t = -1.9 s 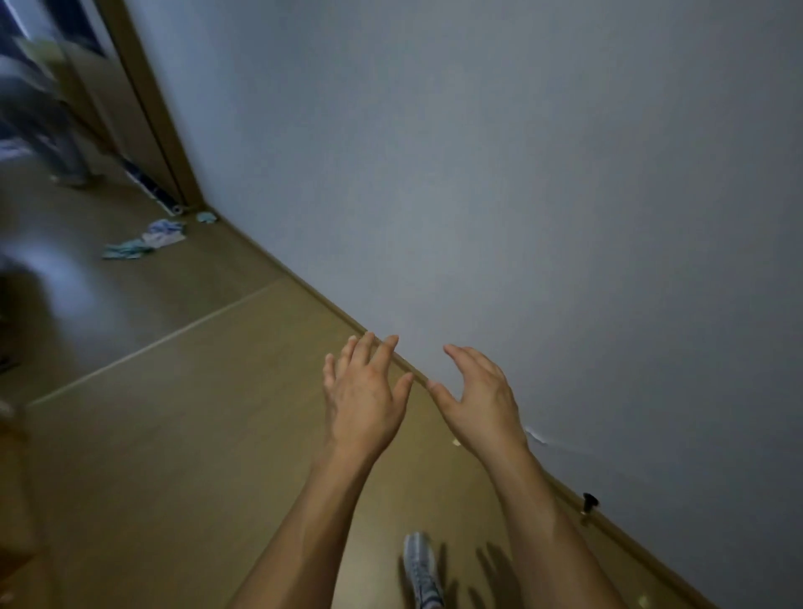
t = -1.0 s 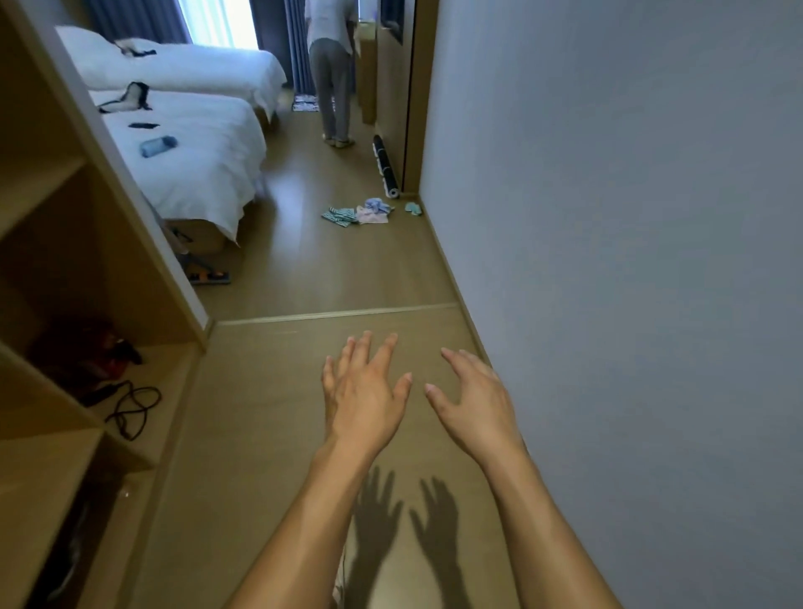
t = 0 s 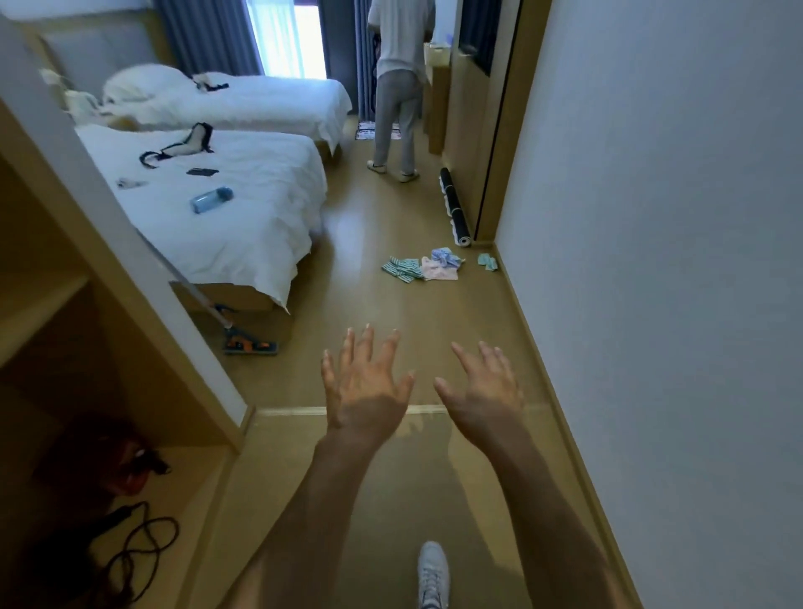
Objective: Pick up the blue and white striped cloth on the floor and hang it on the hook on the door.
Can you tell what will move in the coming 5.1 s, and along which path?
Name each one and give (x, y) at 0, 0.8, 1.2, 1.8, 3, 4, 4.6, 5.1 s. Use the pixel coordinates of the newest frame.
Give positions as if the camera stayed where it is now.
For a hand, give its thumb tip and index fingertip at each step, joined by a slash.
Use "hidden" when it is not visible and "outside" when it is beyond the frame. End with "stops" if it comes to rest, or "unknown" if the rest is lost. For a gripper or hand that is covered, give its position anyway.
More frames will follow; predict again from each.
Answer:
blue and white striped cloth: (444, 257) (444, 257) (444, 257) (444, 257) (444, 257) (439, 255) (453, 210) (486, 150)
left hand: (413, 366)/(394, 321) (418, 206)/(408, 188) (407, 170)/(402, 157) (425, 149)/(420, 140) (434, 184)/(432, 183) (440, 252)/(437, 251) (450, 196)/(451, 197) (483, 130)/(483, 132)
right hand: (437, 375)/(456, 338) (433, 218)/(446, 205) (423, 181)/(436, 173) (440, 159)/(447, 156) (448, 182)/(451, 183) (446, 251)/(444, 252) (456, 198)/(456, 197) (487, 134)/(487, 135)

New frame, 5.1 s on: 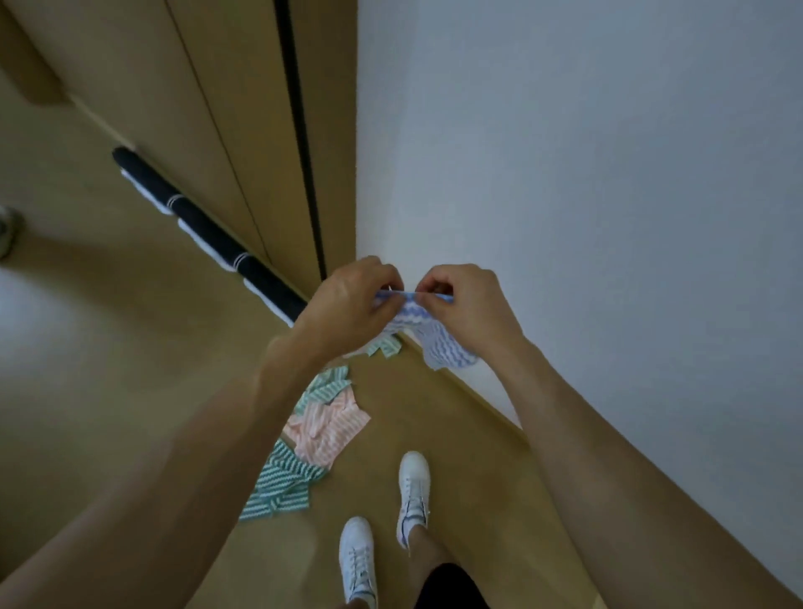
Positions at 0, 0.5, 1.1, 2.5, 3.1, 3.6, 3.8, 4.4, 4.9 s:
blue and white striped cloth: (427, 329) (742, 475) outside hidden hidden hidden hidden hidden hidden
left hand: (400, 294)/(397, 292) outside unknown
right hand: (419, 296)/(419, 297) outside unknown

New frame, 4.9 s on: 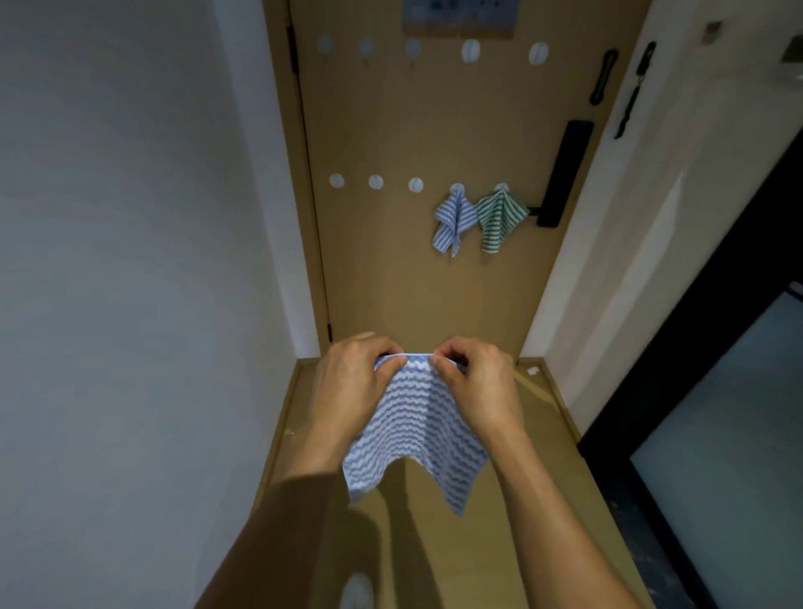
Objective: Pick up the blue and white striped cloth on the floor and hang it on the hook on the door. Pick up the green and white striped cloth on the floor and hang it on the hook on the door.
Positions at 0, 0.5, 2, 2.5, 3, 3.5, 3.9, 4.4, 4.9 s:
blue and white striped cloth: (415, 417) (413, 307) (415, 217) (417, 230) (412, 214) (417, 210) (417, 210) hidden hidden
left hand: (401, 355)/(402, 359) (400, 250)/(400, 254) (404, 175)/(405, 177) (409, 187)/(408, 195) (396, 180)/(392, 174) (388, 196)/(373, 189) (360, 232)/(337, 226) (363, 333)/(328, 339) (429, 607)/outside
right hand: (435, 360)/(434, 363) (422, 258)/(421, 262) (428, 174)/(430, 181) (420, 186)/(422, 194) (422, 177)/(419, 178) (402, 193)/(399, 185) (371, 223)/(360, 209) (372, 318)/(340, 299) (422, 543)/(357, 543)

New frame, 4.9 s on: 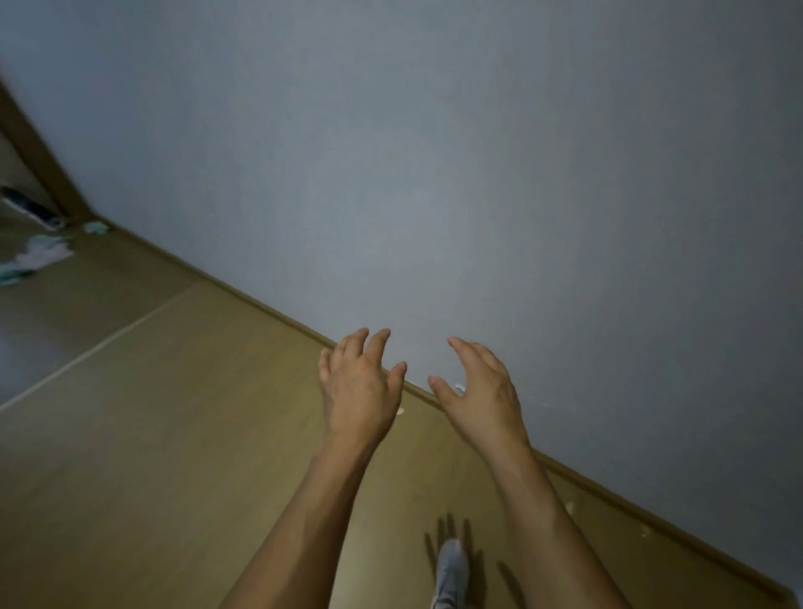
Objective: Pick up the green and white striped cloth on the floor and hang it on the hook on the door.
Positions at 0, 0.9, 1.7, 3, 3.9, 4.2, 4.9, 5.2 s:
left hand: (400, 358)/(383, 325) (199, 259)/(172, 244) (14, 219)/outside outside outside outside outside outside
right hand: (433, 373)/(452, 334) (220, 256)/(218, 232) (25, 218)/(31, 199) outside outside outside outside outside

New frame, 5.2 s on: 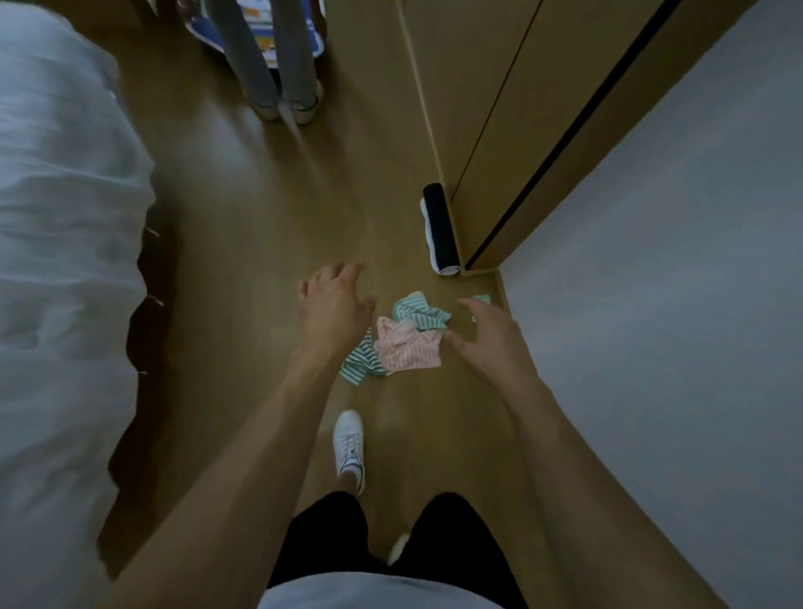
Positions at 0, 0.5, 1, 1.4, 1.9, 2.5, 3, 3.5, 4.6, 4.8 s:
green and white striped cloth: (360, 362) (360, 362) (360, 362) (343, 347) (363, 313) (483, 170) (622, 298) outside hidden hidden
left hand: (372, 294)/(360, 261) (336, 324)/(327, 304) (347, 347)/(336, 336) (355, 337)/(350, 340) (380, 280)/(381, 281) (517, 120)/(508, 125) (750, 185)/(725, 198) outside unknown
right hand: (447, 331)/(459, 299) (383, 323)/(385, 310) (360, 345)/(359, 335) (368, 338)/(364, 328) (381, 285)/(373, 275) (527, 134)/(524, 145) (757, 240)/(733, 253) outside unknown

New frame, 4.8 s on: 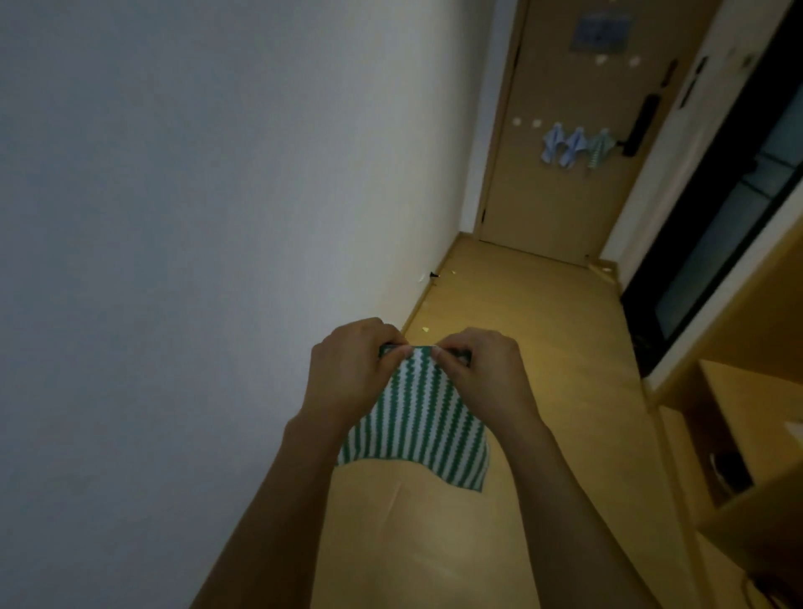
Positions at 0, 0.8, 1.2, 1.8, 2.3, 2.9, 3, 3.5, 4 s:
green and white striped cloth: (417, 414) (488, 283) (517, 247) (512, 200) (512, 184) (543, 160) (546, 159) (554, 147) (550, 138)
left hand: (405, 342)/(406, 347) (491, 234)/(488, 237) (519, 209)/(517, 212) (516, 173)/(514, 176) (516, 160)/(516, 163) (544, 142)/(542, 145) (547, 142)/(546, 144) (556, 131)/(555, 133) (551, 123)/(550, 127)
right hand: (436, 347)/(429, 352) (505, 241)/(501, 247) (533, 213)/(530, 219) (525, 178)/(524, 183) (525, 165)/(523, 167) (551, 145)/(549, 147) (554, 144)/(552, 147) (562, 132)/(561, 135) (557, 127)/(555, 129)

